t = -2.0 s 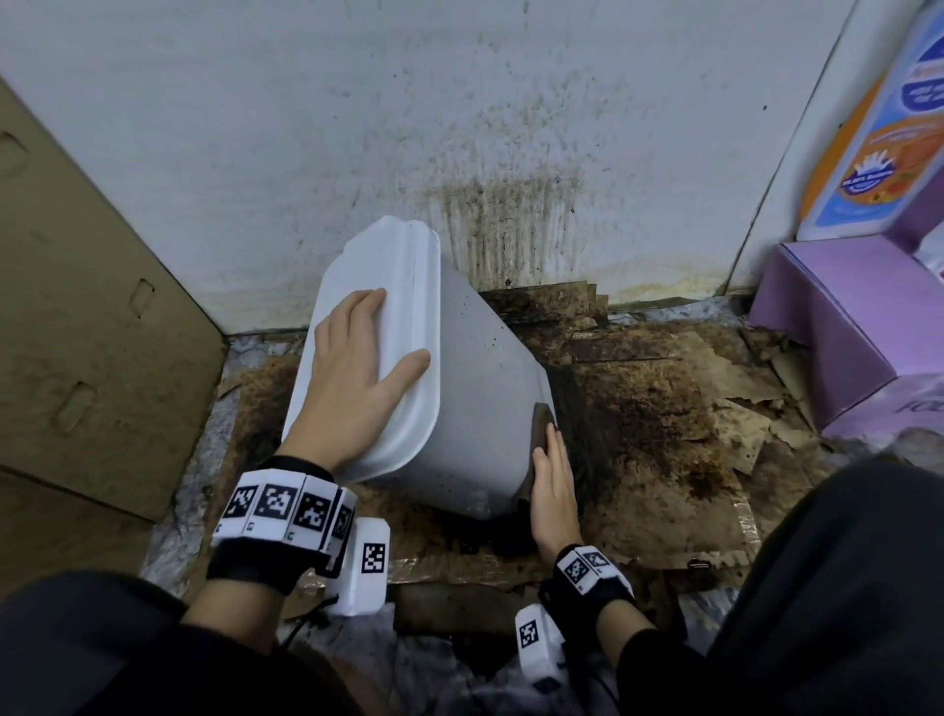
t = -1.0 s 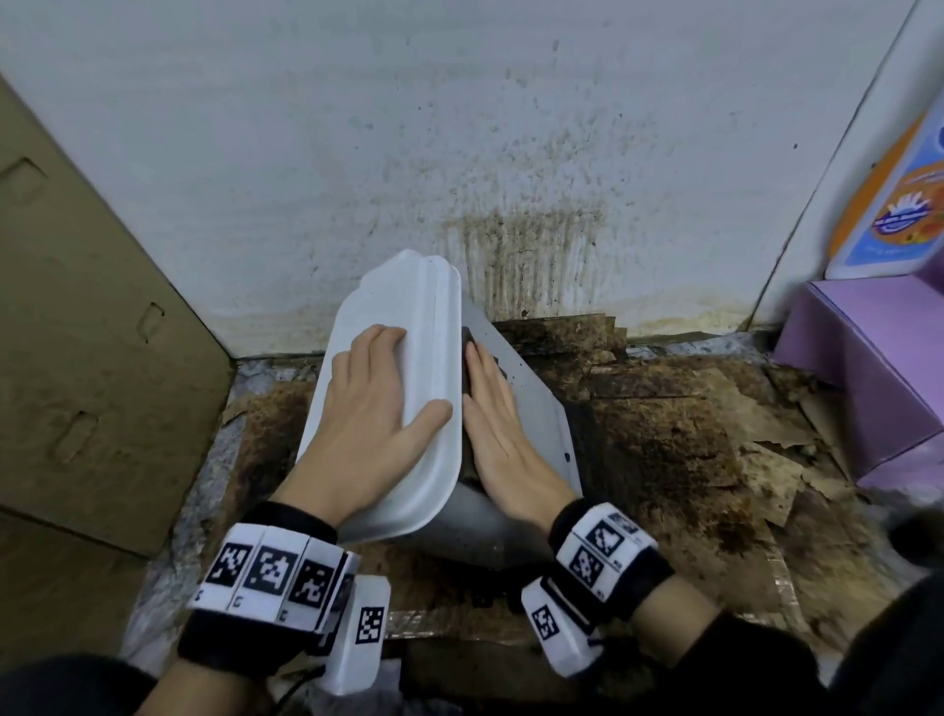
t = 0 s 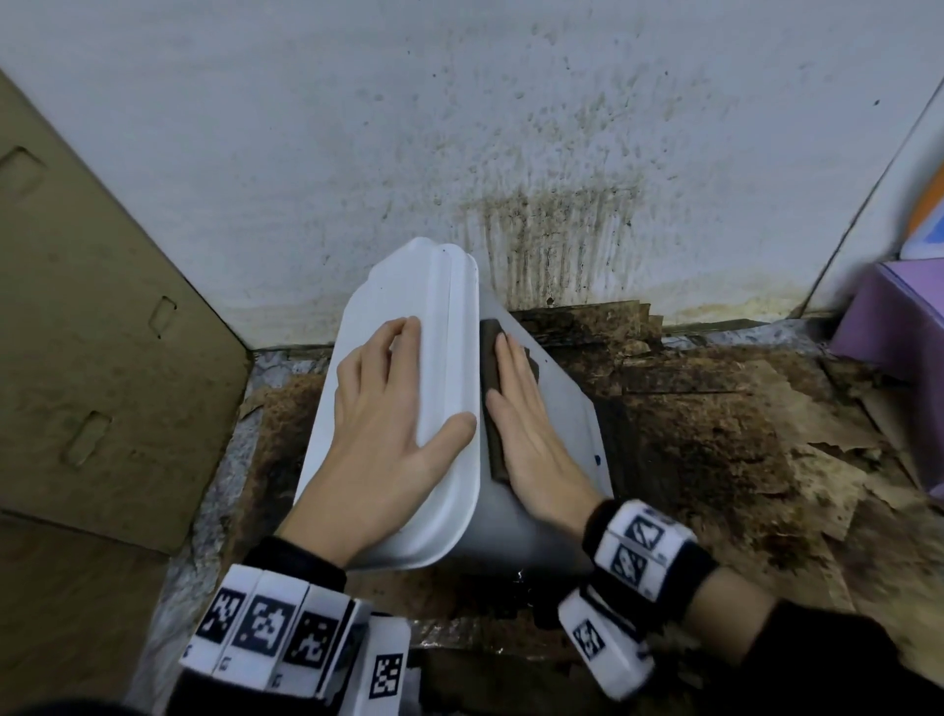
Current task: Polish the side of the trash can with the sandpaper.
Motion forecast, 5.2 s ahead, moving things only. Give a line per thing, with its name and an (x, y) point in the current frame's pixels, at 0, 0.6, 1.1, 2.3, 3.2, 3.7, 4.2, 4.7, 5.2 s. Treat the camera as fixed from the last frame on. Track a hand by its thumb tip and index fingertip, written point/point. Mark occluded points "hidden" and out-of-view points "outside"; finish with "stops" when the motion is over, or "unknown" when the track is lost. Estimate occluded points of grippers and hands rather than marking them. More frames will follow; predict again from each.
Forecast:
gray trash can with white lid: (457, 413) (456, 414) (470, 417) (475, 411) (481, 410) (472, 407) (469, 408) (463, 407) (465, 417)
dark brown sandpaper: (497, 390) (527, 383) (572, 421) (520, 385) (504, 353) (541, 384) (570, 405) (494, 341) (567, 427)
right hand: (492, 393)/(504, 340) (527, 387)/(537, 343) (572, 416)/(579, 385) (534, 392)/(531, 342) (504, 353)/(517, 309) (542, 385)/(551, 349) (567, 397)/(577, 372) (488, 349)/(498, 302) (565, 429)/(571, 389)

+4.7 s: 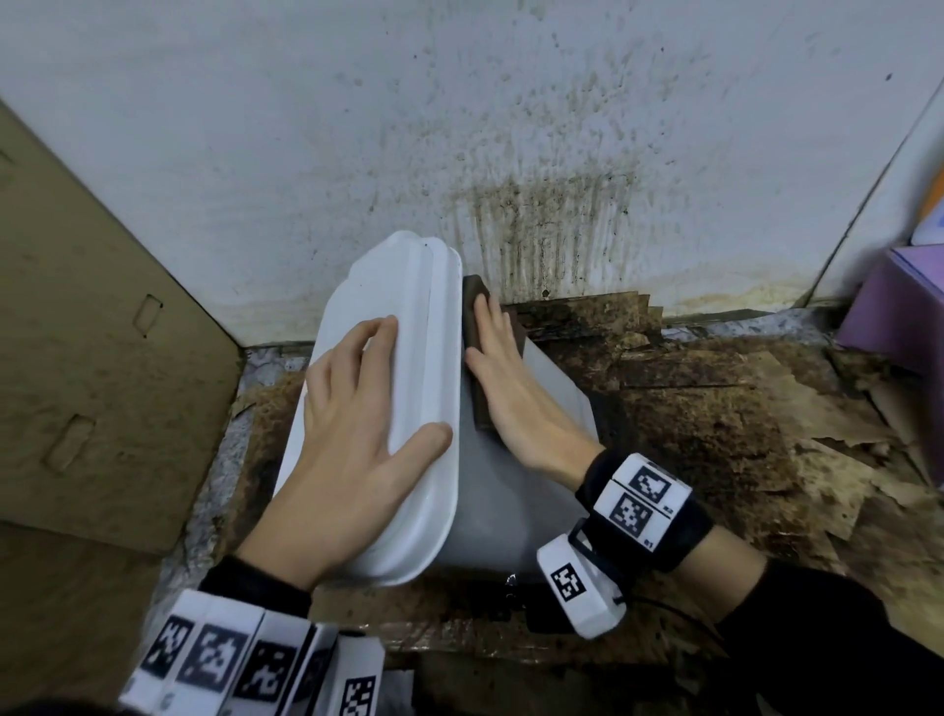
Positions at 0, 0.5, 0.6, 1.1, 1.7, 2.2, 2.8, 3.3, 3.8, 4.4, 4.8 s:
gray trash can with white lid: (440, 413) (441, 423) (444, 425) (441, 427) (439, 432) (441, 434) (443, 435) (448, 432) (434, 427) (415, 426) (435, 426)
dark brown sandpaper: (479, 340) (559, 426) (560, 426) (474, 399) (582, 474) (480, 439) (560, 470) (498, 388) (471, 326) (455, 316) (479, 419)
left hand: (444, 421)/(399, 315) (446, 421)/(399, 315) (450, 422)/(401, 314) (440, 420)/(391, 318) (441, 421)/(391, 318) (439, 419)/(391, 315) (440, 419)/(393, 318) (438, 399)/(406, 316) (424, 388)/(400, 314) (414, 387)/(387, 310) (426, 410)/(393, 319)
right hand: (472, 348)/(483, 298) (557, 429)/(564, 387) (560, 431)/(567, 390) (472, 414)/(473, 357) (577, 489)/(586, 448) (480, 473)/(478, 407) (557, 492)/(571, 447) (507, 402)/(493, 358) (452, 294)/(469, 260) (449, 351)/(446, 320) (482, 451)/(487, 389)

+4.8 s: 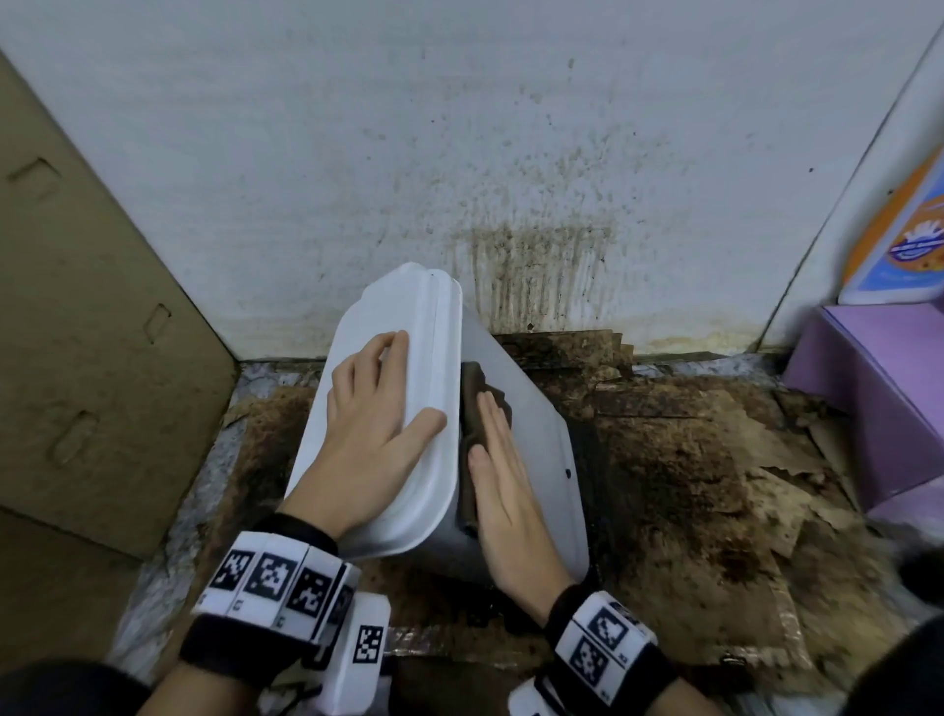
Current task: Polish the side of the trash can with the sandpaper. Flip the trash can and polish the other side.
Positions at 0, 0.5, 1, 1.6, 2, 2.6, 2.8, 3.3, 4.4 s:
gray trash can with white lid: (441, 422) (445, 429) (448, 434) (512, 434) (564, 451) (556, 452) (556, 456) (548, 454) (551, 433)
dark brown sandpaper: (475, 422) (560, 495) (523, 419) (592, 372) (668, 394) (659, 423) (637, 473) (637, 426) (711, 355)
left hand: (436, 405)/(409, 333) (446, 407)/(415, 333) (467, 408)/(434, 334) (556, 359)/(553, 318) (492, 377)/(467, 346) (532, 407)/(487, 365) (524, 393)/(504, 346) (464, 371)/(451, 361) (465, 385)/(413, 345)
right hand: (477, 449)/(483, 397) (565, 509)/(569, 477) (540, 414)/(520, 384) (560, 378)/(591, 306) (622, 394)/(652, 325) (583, 429)/(644, 360) (566, 453)/(659, 392) (578, 399)/(675, 350) (650, 330)/(707, 303)

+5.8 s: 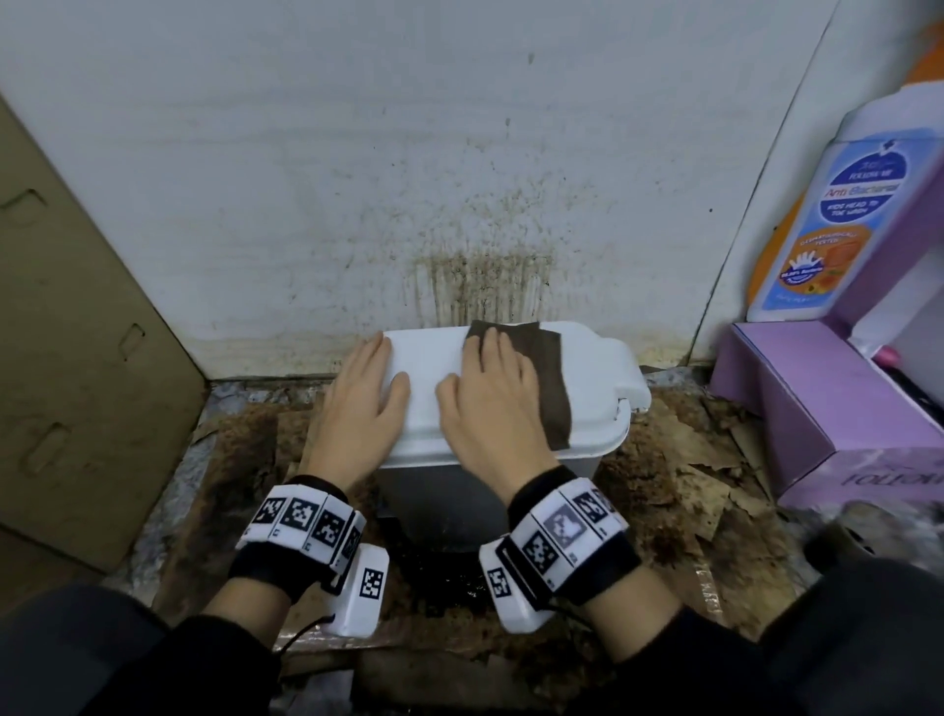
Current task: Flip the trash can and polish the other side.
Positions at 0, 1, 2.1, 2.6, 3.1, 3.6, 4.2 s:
gray trash can with white lid: (487, 433) (487, 434) (496, 435) (449, 424) (399, 423) (379, 420) (380, 410)
dark brown sandpaper: (531, 376) (605, 367) (622, 375) (571, 356) (499, 358) (434, 364) (510, 433)
left hand: (402, 375)/(384, 335) (395, 377)/(386, 336) (393, 377)/(390, 338) (458, 337)/(454, 302) (458, 312)/(456, 272) (393, 305)/(402, 270) (398, 305)/(408, 270)
right hand: (453, 372)/(478, 337) (587, 370)/(587, 332) (624, 354)/(637, 332) (581, 340)/(584, 301) (510, 334)/(495, 304) (422, 371)/(431, 329) (518, 434)/(519, 405)

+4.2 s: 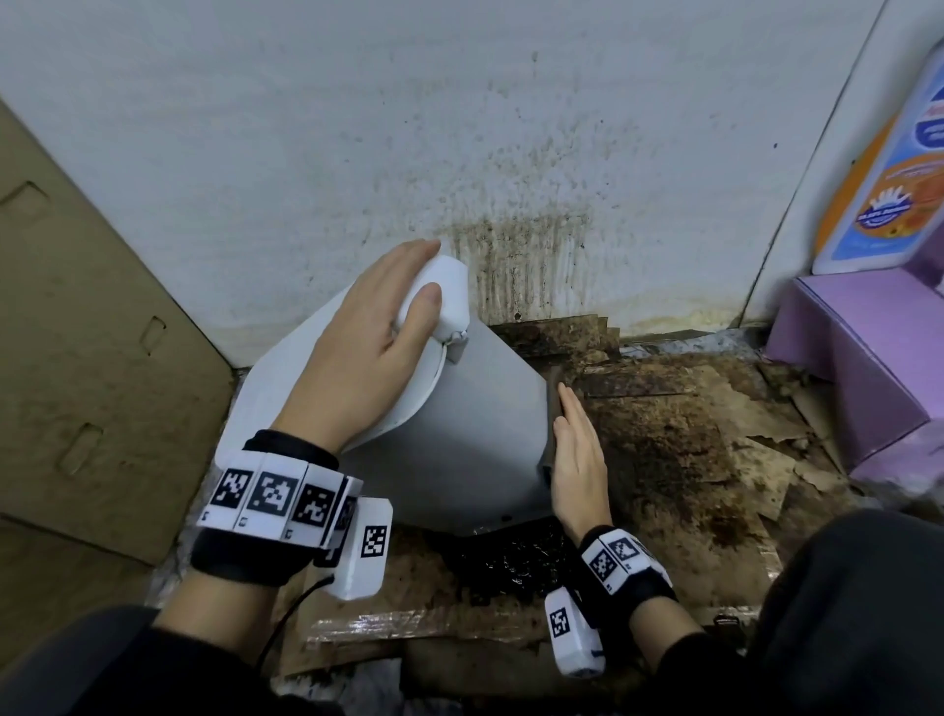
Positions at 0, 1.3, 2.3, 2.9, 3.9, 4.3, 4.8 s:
dark brown sandpaper: (555, 416) (566, 426) (534, 396) (547, 403) (565, 418) (510, 378) (522, 386)
left hand: (426, 283)/(434, 240) (409, 281)/(420, 240) stops
right hand: (565, 418)/(562, 385) (580, 435)/(573, 400) (547, 412)/(545, 372) (558, 413)/(555, 380) (572, 425)/(569, 394) (521, 383)/(517, 343) (532, 397)/(528, 358)

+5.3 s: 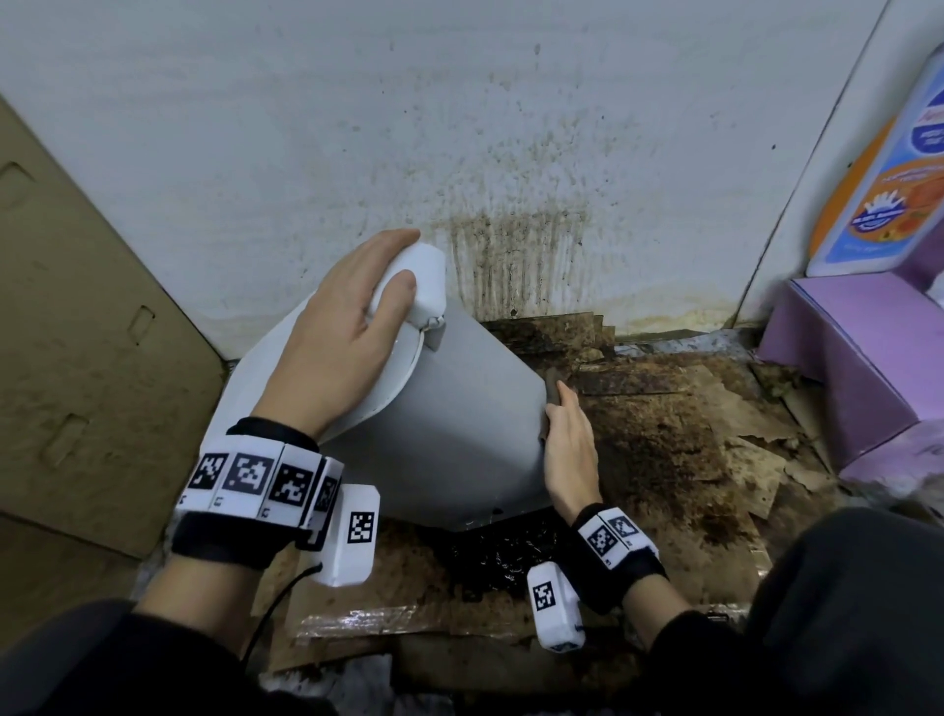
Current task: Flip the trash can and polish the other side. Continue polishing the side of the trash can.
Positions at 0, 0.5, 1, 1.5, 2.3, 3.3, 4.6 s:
gray trash can with white lid: (398, 399) (398, 398) (406, 397) (401, 396) (403, 398) (403, 402) (531, 416)
dark brown sandpaper: (552, 402) (455, 347) (559, 417) (479, 358) (562, 419) (503, 277) (701, 318)
left hand: (401, 272)/(415, 232) (390, 271)/(405, 232) (401, 269)/(414, 231) (396, 267)/(410, 229) (396, 270)/(413, 231) (425, 278)/(437, 231) (410, 342)/(362, 319)
right hand: (553, 403)/(557, 375) (466, 359)/(457, 310) (565, 421)/(568, 392) (489, 364)/(486, 322) (564, 424)/(569, 396) (511, 295)/(506, 253) (678, 301)/(696, 261)

